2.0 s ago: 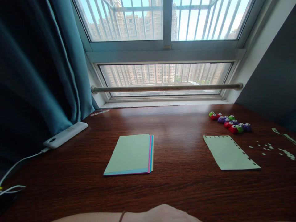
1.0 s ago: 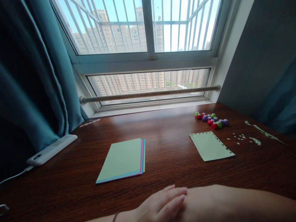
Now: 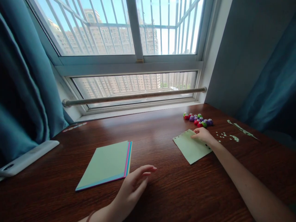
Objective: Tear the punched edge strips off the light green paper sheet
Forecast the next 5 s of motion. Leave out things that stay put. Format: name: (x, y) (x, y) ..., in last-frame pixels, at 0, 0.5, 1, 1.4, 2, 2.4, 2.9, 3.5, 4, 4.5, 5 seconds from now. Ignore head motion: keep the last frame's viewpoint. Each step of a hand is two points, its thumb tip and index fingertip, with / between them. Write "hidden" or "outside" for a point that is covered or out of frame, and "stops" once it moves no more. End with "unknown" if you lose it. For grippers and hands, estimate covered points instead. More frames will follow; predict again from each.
light green paper sheet: (192, 147) (154, 144) (147, 154) (147, 150) (145, 131) (144, 127) (141, 132) (151, 140) (151, 139) (150, 138) (144, 136)
left hand: (148, 178)/(153, 169) (139, 135)/(137, 141) (134, 138)/(131, 126) (138, 144)/(138, 133) (135, 142)/(135, 143) (136, 141)/(131, 139) (141, 144)/(143, 148) (149, 154)/(151, 158) (149, 154)/(151, 157) (150, 155)/(153, 163) (145, 149)/(149, 157)
right hand: (190, 137)/(192, 136) (162, 129)/(160, 122) (158, 139)/(156, 133) (159, 140)/(156, 132) (158, 144)/(157, 141) (159, 138)/(161, 141) (157, 141)/(162, 138) (150, 157)/(149, 153) (152, 155)/(151, 151) (152, 155)/(153, 155) (161, 135)/(162, 138)

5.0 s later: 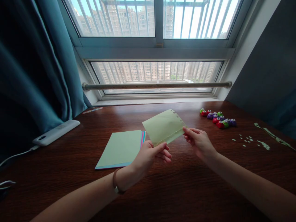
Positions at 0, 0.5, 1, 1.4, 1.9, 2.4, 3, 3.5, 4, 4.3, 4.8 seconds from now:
light green paper sheet: (164, 128) (164, 137) (171, 143) (187, 194) (179, 189) (178, 183) (174, 160) (179, 169) (192, 177) (187, 174) (175, 165)
left hand: (167, 142)/(169, 151) (168, 145)/(170, 154) (165, 141)/(163, 157) (174, 161)/(174, 164) (167, 154)/(168, 160) (169, 152)/(171, 156) (163, 142)/(164, 147) (168, 148)/(170, 152) (164, 153)/(164, 161) (172, 155)/(173, 154) (165, 143)/(165, 150)
right hand: (184, 130)/(184, 133) (178, 149)/(173, 144) (183, 145)/(177, 145) (178, 161)/(175, 167) (181, 156)/(175, 160) (177, 155)/(177, 162) (191, 141)/(191, 148) (180, 147)/(175, 146) (182, 151)/(182, 157) (181, 153)/(181, 159) (186, 146)/(185, 152)

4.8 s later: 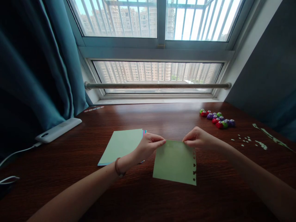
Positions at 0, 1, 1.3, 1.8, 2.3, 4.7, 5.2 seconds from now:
light green paper sheet: (175, 162) (171, 184) (172, 189) (179, 192) (175, 176) (175, 150) (175, 141)
left hand: (166, 141)/(166, 148) (174, 158)/(167, 149) (176, 161)/(166, 164) (176, 157)/(170, 164) (173, 152)/(168, 159) (168, 148)/(163, 152) (167, 141)/(165, 146)
right hand: (186, 144)/(185, 150) (173, 158)/(170, 152) (171, 157)/(174, 159) (173, 150)/(177, 157) (176, 140)/(178, 148) (286, 126)/(294, 135) (241, 119)/(243, 124)

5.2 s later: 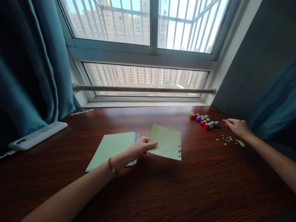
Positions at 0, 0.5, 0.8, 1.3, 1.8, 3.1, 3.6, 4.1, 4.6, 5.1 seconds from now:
light green paper sheet: (166, 142) (165, 142) (171, 160) (167, 157) (167, 160) (168, 164) (175, 196) (170, 197) (164, 171) (177, 182)
punched green paper strip: (252, 135) (244, 134) stops
left hand: (158, 143)/(156, 147) (151, 133)/(158, 136) (160, 145)/(155, 129) (159, 144)/(159, 141) (160, 145)/(163, 141) (159, 144)/(158, 148) (170, 168)/(169, 170) (167, 168)/(167, 170) (160, 149)/(158, 152) (158, 159)/(156, 163)
right hand: (222, 120)/(224, 125) (174, 138)/(172, 137) (175, 146)/(172, 137) (175, 147)/(172, 139) (174, 147)/(173, 142) (176, 144)/(179, 150) (171, 172)/(173, 176) (174, 170)/(182, 176) (176, 150)/(170, 149) (173, 160)/(174, 167)

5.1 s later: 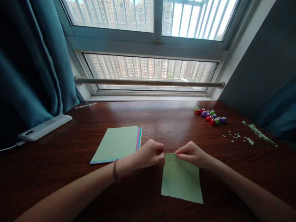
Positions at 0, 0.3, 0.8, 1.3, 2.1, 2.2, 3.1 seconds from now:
light green paper sheet: (182, 178) (181, 176) (176, 191) (174, 164) (169, 178) (169, 185) (164, 192)
left hand: (162, 154)/(160, 158) (169, 154)/(170, 154) (170, 166)/(169, 170) (161, 142)/(159, 148) (168, 152)/(162, 150) (171, 161)/(166, 153) (172, 162)/(168, 167)
right hand: (178, 156)/(179, 163) (178, 155)/(177, 162) (177, 166)/(178, 171) (187, 147)/(186, 153) (179, 146)/(174, 152) (175, 152)/(169, 157) (171, 159)/(175, 162)

